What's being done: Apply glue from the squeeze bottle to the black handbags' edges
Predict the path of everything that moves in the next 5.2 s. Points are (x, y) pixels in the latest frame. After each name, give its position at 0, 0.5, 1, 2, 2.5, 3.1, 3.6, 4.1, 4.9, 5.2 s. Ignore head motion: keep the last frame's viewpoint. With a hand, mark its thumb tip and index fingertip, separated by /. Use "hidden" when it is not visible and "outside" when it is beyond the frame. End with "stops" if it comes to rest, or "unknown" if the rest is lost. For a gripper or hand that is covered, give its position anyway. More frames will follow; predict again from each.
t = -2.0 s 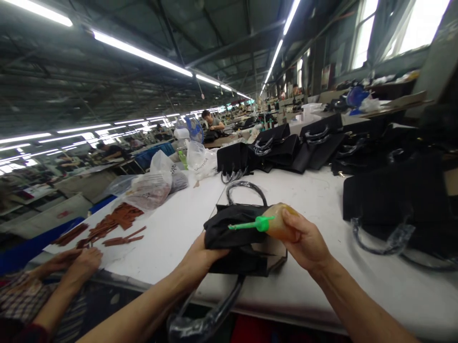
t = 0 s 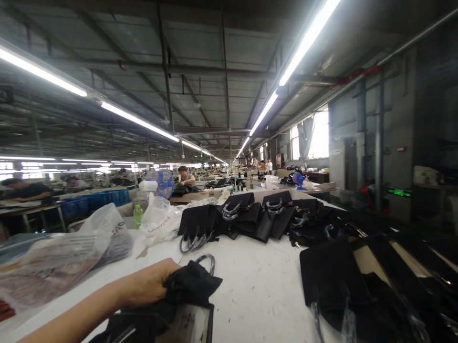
black handbag with beige side panels: (168, 316) outside outside outside outside outside outside outside outside outside
left hand: (183, 295)/(190, 309) (230, 338)/(232, 342) (235, 340)/(235, 342) (232, 336)/(235, 339) (232, 337)/(235, 338) (231, 337)/(234, 337) (231, 337)/(234, 338) (231, 336)/(233, 336) (229, 324)/(230, 325) (227, 318)/(229, 317)

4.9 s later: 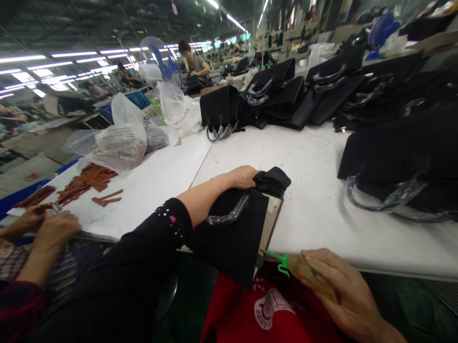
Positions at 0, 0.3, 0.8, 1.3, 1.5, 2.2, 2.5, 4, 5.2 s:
black handbag with beige side panels: (235, 227) (234, 221) (234, 221) (234, 221) (234, 221) (233, 220) (233, 222) (256, 170) (243, 218)
glue squeeze bottle with green nozzle: (309, 272) (313, 249) (310, 268) (313, 264) (311, 261) (310, 265) (310, 270) hidden (320, 220)
left hand: (255, 184)/(256, 185) (253, 181)/(255, 181) (253, 182)/(254, 181) (253, 182)/(255, 180) (254, 181)/(255, 180) (253, 181)/(254, 179) (254, 181)/(254, 179) (250, 146)/(248, 146) (229, 203)/(241, 201)
right hand: (313, 274)/(306, 260) (315, 255)/(312, 242) (311, 264)/(305, 250) (310, 266)/(307, 254) (309, 260)/(306, 256) (310, 261)/(306, 255) (309, 262)/(306, 263) unknown

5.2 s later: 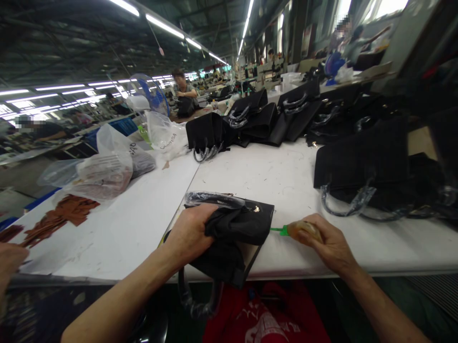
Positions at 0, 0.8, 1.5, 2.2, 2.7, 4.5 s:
glue squeeze bottle with green nozzle: (302, 232) (306, 237) (304, 246) (305, 256) (302, 255) (308, 317)
left hand: (212, 225)/(225, 222) (207, 233)/(216, 234) (206, 239)/(212, 240) (208, 237)/(217, 236) (209, 237)/(218, 234) (212, 237)/(222, 233)
right hand: (300, 230)/(300, 229) (302, 235)/(304, 237) (301, 242)/(300, 240) (302, 251)/(301, 251) (302, 259)/(298, 257) (305, 314)/(296, 291)

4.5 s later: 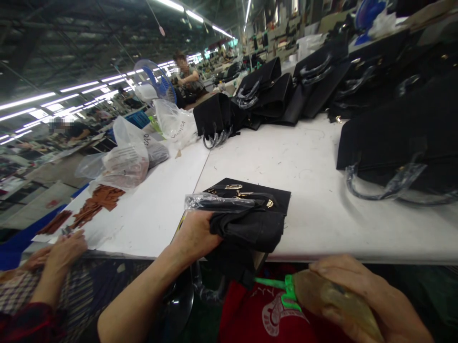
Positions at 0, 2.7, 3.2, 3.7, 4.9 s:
black handbag with beige side panels: (242, 224) hidden (206, 202) (225, 193) (235, 184)
glue squeeze bottle with green nozzle: (329, 303) hidden (237, 148) (208, 156) hidden

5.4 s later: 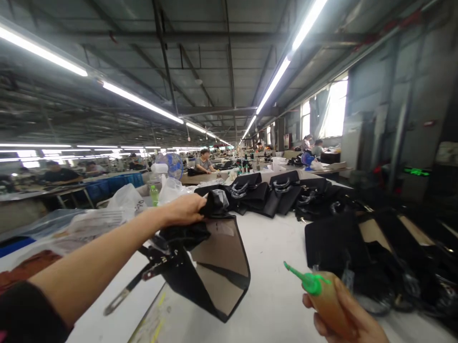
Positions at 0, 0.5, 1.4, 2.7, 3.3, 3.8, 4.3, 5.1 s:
black handbag with beige side panels: (200, 259) outside outside stops
glue squeeze bottle with green nozzle: (329, 303) (333, 317) (308, 317) (315, 321) (312, 321) (314, 332) (310, 314) outside
left hand: (205, 221)/(206, 219) (247, 288)/(248, 279) (258, 306)/(251, 293) stops
right hand: (335, 281)/(316, 281) (326, 305)/(329, 297) (303, 318)/(303, 306) (308, 320)/(308, 311) (309, 324)/(308, 316) (309, 326)/(307, 319) (310, 314)/(309, 307) outside/(310, 331)

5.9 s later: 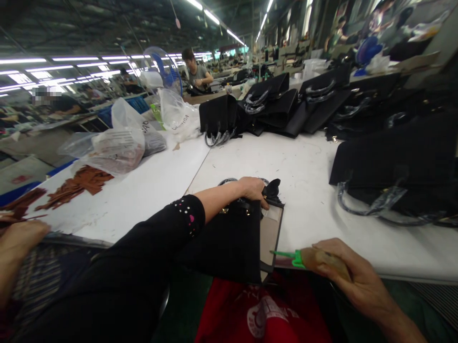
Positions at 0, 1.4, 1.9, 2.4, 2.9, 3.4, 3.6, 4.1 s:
black handbag with beige side panels: (233, 238) (245, 213) (242, 208) (242, 209) (242, 212) (238, 218) (237, 218) (237, 222)
glue squeeze bottle with green nozzle: (322, 262) (319, 227) (316, 226) (313, 228) (314, 235) (313, 234) (314, 231) (313, 247)
left hand: (270, 212)/(258, 201) (260, 187)/(257, 184) (255, 181)/(254, 180) (254, 179)/(254, 178) (256, 187)/(250, 184) (254, 195)/(248, 193) (254, 197)/(246, 195) (251, 200)/(244, 200)
right hand: (318, 260)/(313, 249) (316, 231)/(315, 221) (312, 228)/(311, 220) (309, 227)/(308, 222) (310, 230)/(311, 230) (308, 231)/(310, 232) (311, 231)/(311, 229) (312, 248)/(310, 239)

